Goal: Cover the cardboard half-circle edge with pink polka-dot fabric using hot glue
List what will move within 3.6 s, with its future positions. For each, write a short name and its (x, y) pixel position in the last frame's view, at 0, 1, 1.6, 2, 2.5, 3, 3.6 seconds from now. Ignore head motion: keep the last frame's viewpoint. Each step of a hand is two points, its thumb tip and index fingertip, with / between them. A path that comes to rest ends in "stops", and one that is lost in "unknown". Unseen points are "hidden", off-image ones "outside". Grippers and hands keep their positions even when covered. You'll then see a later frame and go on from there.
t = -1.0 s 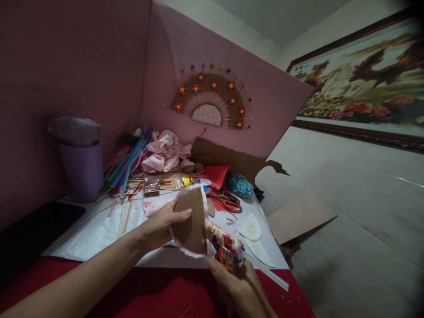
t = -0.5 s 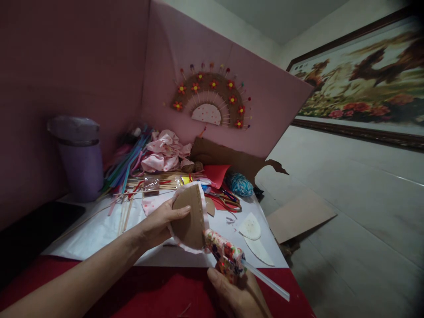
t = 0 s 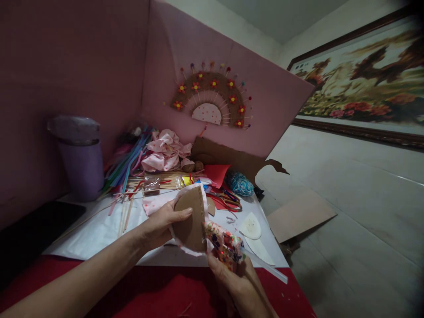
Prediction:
floral-patterned hot glue gun: (225, 244) (228, 249) (229, 260) (228, 250) (228, 262) (230, 256) (230, 264)
right hand: (212, 255)/(204, 253) (215, 260)/(205, 243) (213, 274)/(210, 273) (214, 262)/(206, 257) (212, 275)/(214, 286) (214, 268)/(210, 269) (214, 278)/(213, 272)

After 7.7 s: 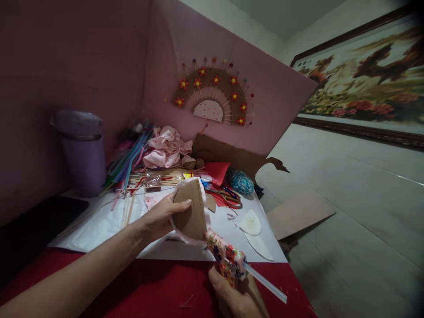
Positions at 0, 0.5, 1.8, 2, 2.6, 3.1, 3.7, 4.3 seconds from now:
fabric-edged cardboard half-circle: (190, 211) (190, 211) (192, 217) (192, 216) (192, 219) (193, 220) (192, 216) (195, 220)
floral-patterned hot glue gun: (227, 256) (234, 251) (228, 234) (228, 237) (233, 230) (241, 216) (259, 233) hidden
left hand: (194, 201)/(196, 187) (195, 203)/(197, 189) (197, 210)/(201, 194) (196, 210)/(202, 198) (197, 211)/(202, 195) (198, 213)/(204, 197) (196, 210)/(201, 199) (196, 212)/(205, 199)
right hand: (210, 267)/(212, 280) (217, 260)/(212, 263) (214, 244)/(205, 251) (213, 249)/(204, 248) (213, 240)/(212, 260) (220, 223)/(223, 245) (262, 241)/(259, 230) (241, 219)/(233, 222)

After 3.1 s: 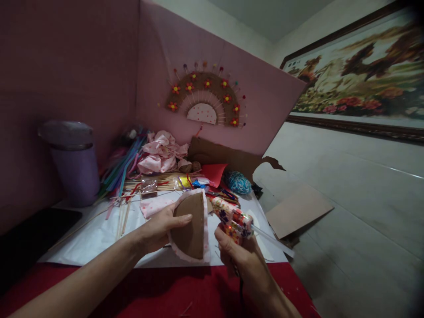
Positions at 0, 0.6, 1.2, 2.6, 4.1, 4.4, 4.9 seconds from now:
floral-patterned hot glue gun: (234, 220) (257, 235) hidden (260, 241) stops
left hand: (194, 218)/(200, 202) (192, 215)/(197, 203) (191, 217)/(201, 203) (189, 211)/(194, 185) (190, 216)/(197, 194) (191, 217)/(198, 194) (191, 218)/(199, 198)
right hand: (215, 227)/(220, 250) (261, 242)/(258, 231) (238, 222)/(230, 225) (208, 208)/(203, 214) (203, 207)/(195, 209) (203, 209)/(192, 208) (203, 209)/(191, 211)

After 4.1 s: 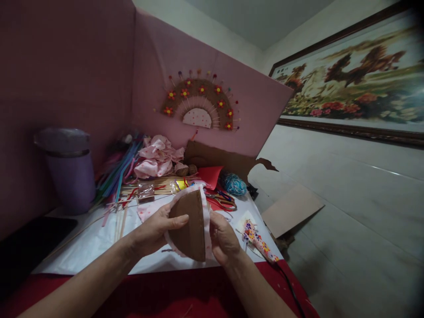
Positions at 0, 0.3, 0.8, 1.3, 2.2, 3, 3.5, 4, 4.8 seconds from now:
fabric-edged cardboard half-circle: (188, 223) (188, 224) (188, 225) (188, 226) (182, 213) (183, 214) (181, 215) (184, 216) (185, 221)
left hand: (190, 218)/(195, 196) (190, 219)/(196, 197) (190, 220)/(197, 201) (193, 220)/(198, 200) (186, 204)/(189, 194) (185, 206)/(192, 196) (186, 207)/(191, 198) (188, 208)/(193, 201) (190, 210)/(193, 195)
right hand: (201, 209)/(194, 212) (201, 211)/(190, 211) (202, 211)/(190, 213) (202, 210)/(198, 228) (206, 225)/(204, 230) (201, 219)/(195, 242) (199, 226)/(202, 252) (210, 214)/(196, 233) (203, 215)/(200, 240)

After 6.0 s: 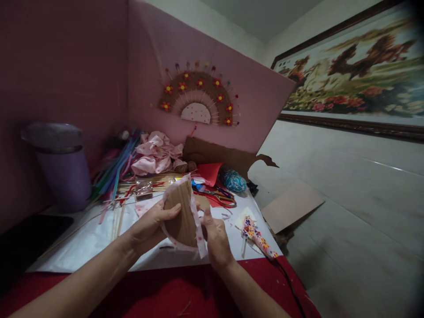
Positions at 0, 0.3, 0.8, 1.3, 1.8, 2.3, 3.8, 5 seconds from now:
fabric-edged cardboard half-circle: (181, 216) (180, 217) (182, 215) (179, 214) (177, 211) (177, 211) (188, 238) (190, 227)
left hand: (185, 206)/(191, 199) (185, 206)/(191, 199) (187, 206)/(192, 197) (183, 204)/(187, 191) (181, 201)/(186, 188) (182, 202)/(186, 190) (195, 228)/(202, 209) (198, 224)/(201, 204)
right hand: (204, 210)/(197, 236) (195, 218)/(201, 243) (212, 213)/(203, 246) (195, 224)/(198, 247) (204, 226)/(192, 249) (195, 229)/(187, 234) (207, 207)/(201, 228) (207, 212)/(203, 214)

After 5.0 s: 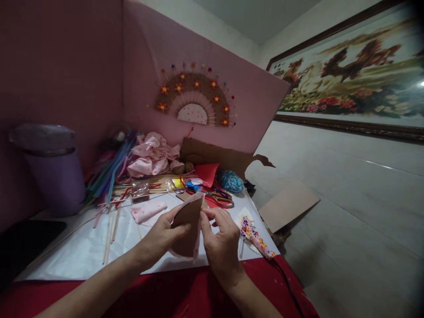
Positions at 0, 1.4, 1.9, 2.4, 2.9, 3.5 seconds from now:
fabric-edged cardboard half-circle: (187, 229) (189, 230) (188, 230) (188, 241) (187, 246) (187, 246)
left hand: (195, 226)/(198, 206) (196, 231)/(202, 210) (197, 231)/(201, 207) (194, 229)/(199, 202) (195, 233)/(201, 206) (196, 235)/(202, 206)
right hand: (204, 214)/(200, 215) (209, 209)/(206, 214) (206, 210)/(202, 214) (205, 201)/(204, 219) (204, 207)/(206, 229) (209, 200)/(204, 221)

